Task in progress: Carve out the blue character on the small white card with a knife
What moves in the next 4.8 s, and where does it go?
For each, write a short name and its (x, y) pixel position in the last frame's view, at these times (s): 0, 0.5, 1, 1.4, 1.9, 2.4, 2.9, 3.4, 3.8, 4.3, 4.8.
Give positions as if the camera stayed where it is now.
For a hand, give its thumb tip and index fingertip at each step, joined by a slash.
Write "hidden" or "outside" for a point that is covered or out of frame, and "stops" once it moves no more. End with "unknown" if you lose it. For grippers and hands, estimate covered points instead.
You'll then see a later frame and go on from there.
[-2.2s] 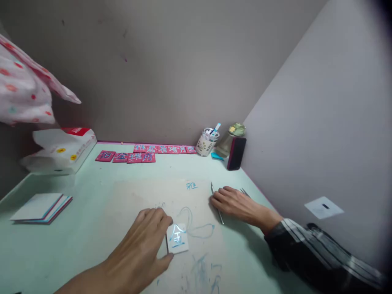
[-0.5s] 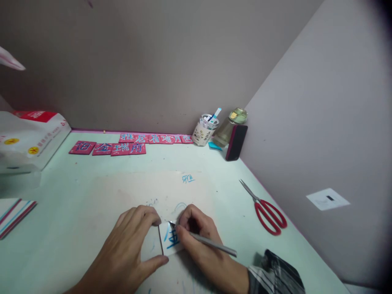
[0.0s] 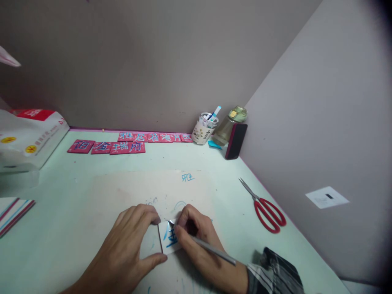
silver craft knife: (202, 243) (202, 244) (203, 246) (203, 246) (202, 249) (203, 253) (203, 257) (203, 262) (204, 264) stops
right hand: (178, 228)/(184, 235) (177, 229)/(184, 235) (177, 231)/(186, 237) (177, 233)/(185, 237) (175, 237)/(185, 240) (174, 239)/(184, 242) (174, 243)/(182, 245) (174, 244)/(183, 248) (174, 247)/(182, 251) (174, 250)/(181, 252) (174, 252)/(181, 254)

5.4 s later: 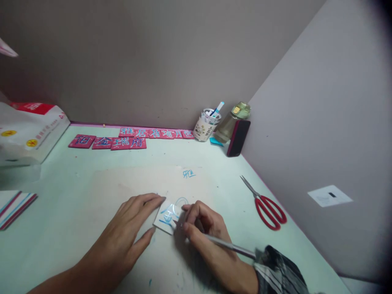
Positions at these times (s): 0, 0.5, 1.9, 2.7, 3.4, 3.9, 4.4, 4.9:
small white card with blue character: (169, 217) (164, 233) (165, 234) stops
silver craft knife: (215, 239) (206, 235) (202, 237) (203, 231) (205, 233) (207, 234) (209, 235) (211, 237)
left hand: (151, 224)/(163, 202) (159, 239)/(161, 218) (164, 245)/(163, 220) stops
right hand: (186, 227)/(194, 231) (180, 227)/(189, 231) (176, 229)/(184, 232) (176, 235)/(186, 233) (178, 237)/(188, 236) (181, 240)/(192, 236) (184, 241)/(194, 238) (188, 243)/(196, 238)

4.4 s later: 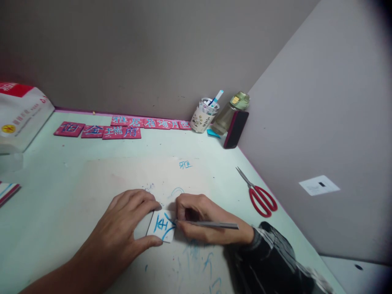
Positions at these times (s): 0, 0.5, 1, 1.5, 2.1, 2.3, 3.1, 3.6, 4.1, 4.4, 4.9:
small white card with blue character: (162, 225) (162, 225) (161, 225) (161, 225) (161, 224) (162, 228) (164, 239) (171, 238) stops
silver craft knife: (205, 223) (207, 225) (208, 225) (211, 226) (212, 227) (212, 232) (211, 237) (212, 245) (213, 253) stops
left hand: (159, 235)/(160, 211) (160, 236)/(159, 211) (160, 236)/(159, 211) (160, 236)/(158, 210) (157, 237)/(157, 211) (159, 242)/(153, 217) (151, 243)/(159, 223) (158, 252)/(161, 227) (155, 243)/(158, 228) stops
right hand: (180, 229)/(189, 226) (183, 231)/(191, 226) (188, 232)/(194, 229) (190, 234)/(195, 232) (191, 235)/(197, 233) (188, 234)/(196, 233) (182, 233)/(191, 235) (184, 232)/(192, 237) (180, 235)/(190, 240) (180, 237)/(190, 243) (180, 240)/(190, 245)

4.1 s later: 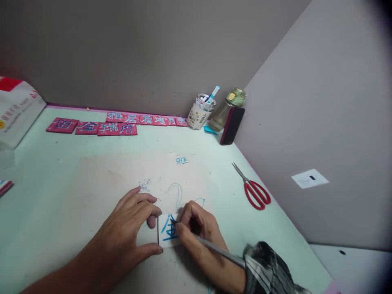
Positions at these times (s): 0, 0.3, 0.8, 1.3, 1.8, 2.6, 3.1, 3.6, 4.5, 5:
small white card with blue character: (170, 230) (170, 230) (170, 230) (170, 230) (170, 229) (167, 225) (166, 226) (166, 226) (165, 223) (160, 226)
silver craft knife: (208, 243) (209, 245) (208, 246) (208, 249) (208, 255) (207, 263) (207, 264) (207, 267) (209, 272) (210, 260)
left hand: (153, 237)/(155, 222) (152, 237)/(155, 222) (154, 236)/(156, 222) (154, 236)/(154, 224) (153, 235)/(155, 224) (155, 234)/(154, 221) (154, 223)/(172, 210) (153, 224)/(172, 210) (157, 229)/(163, 212) (147, 243)/(143, 231)
right hand: (177, 227)/(186, 232) (177, 229)/(186, 234) (177, 231)/(186, 236) (176, 232)/(185, 239) (176, 235)/(183, 242) (176, 241)/(182, 247) (174, 241)/(181, 247) (176, 245)/(182, 252) (177, 246)/(187, 253) (178, 241)/(187, 248)

